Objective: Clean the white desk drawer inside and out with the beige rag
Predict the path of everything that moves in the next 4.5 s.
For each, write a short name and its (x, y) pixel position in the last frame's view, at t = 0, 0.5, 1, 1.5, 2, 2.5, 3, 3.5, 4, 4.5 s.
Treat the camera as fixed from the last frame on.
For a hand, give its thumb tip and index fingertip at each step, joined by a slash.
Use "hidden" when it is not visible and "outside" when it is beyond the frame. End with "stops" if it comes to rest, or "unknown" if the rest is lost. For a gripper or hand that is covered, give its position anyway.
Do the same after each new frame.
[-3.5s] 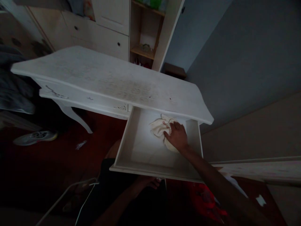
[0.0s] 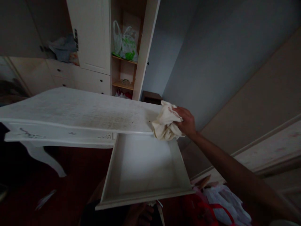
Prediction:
beige rag: (166, 122) (155, 120) (162, 122) stops
white desk drawer: (146, 168) (146, 168) (147, 164) (147, 162) (148, 162) (150, 162) (150, 161) (151, 157) (148, 152) (147, 148)
left hand: (144, 201)/(149, 207) (143, 204)/(149, 203) (146, 207)/(151, 208) (146, 205)/(150, 209) (151, 202)/(154, 207) (151, 197)/(156, 204) (151, 192)/(156, 200) (151, 182)/(156, 189) (151, 168)/(155, 174) (150, 157)/(152, 162)
right hand: (173, 118)/(171, 110) (158, 122)/(155, 117) (172, 115)/(169, 117) (172, 117)/(170, 118) stops

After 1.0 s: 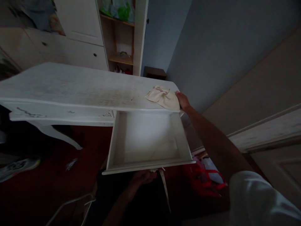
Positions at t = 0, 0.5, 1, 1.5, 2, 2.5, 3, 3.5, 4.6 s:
white desk drawer: (149, 139) (149, 138) (150, 138) (151, 138) (151, 137) (152, 133) (149, 129) (149, 125) (148, 116)
left hand: (149, 173)/(154, 173) (148, 171)/(153, 174) (153, 169)/(156, 172) (153, 166)/(158, 171) (152, 163)/(158, 168) (152, 154)/(158, 160) (153, 143)/(157, 147) (152, 133)/(153, 138) (147, 115)/(150, 118)

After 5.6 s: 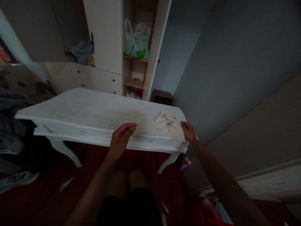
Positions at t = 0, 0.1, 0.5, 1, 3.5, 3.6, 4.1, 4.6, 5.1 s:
beige rag: (169, 125) (169, 125) (169, 125) (168, 125) (149, 148) (143, 147) (121, 152) (154, 153) (178, 152)
left hand: (134, 127)/(136, 125) (132, 120)/(133, 117) (124, 119)/(125, 119) (124, 119)/(124, 120) (126, 119)/(128, 118) stops
right hand: (180, 123)/(179, 123) (180, 123)/(179, 123) (180, 122)/(179, 122) (173, 123)/(173, 120) (146, 147)/(156, 140) (142, 147)/(154, 143) (121, 154)/(122, 141) (159, 158)/(154, 149) (184, 152)/(181, 144)

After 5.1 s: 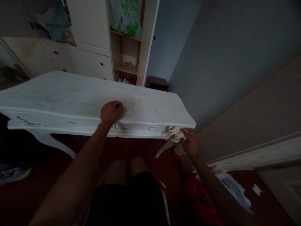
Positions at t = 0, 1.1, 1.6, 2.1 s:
beige rag: (175, 137) (129, 144) (157, 149) (174, 127)
right hand: (181, 138)/(179, 130) (133, 142)/(133, 131) (162, 145)/(161, 137) (187, 121)/(185, 114)

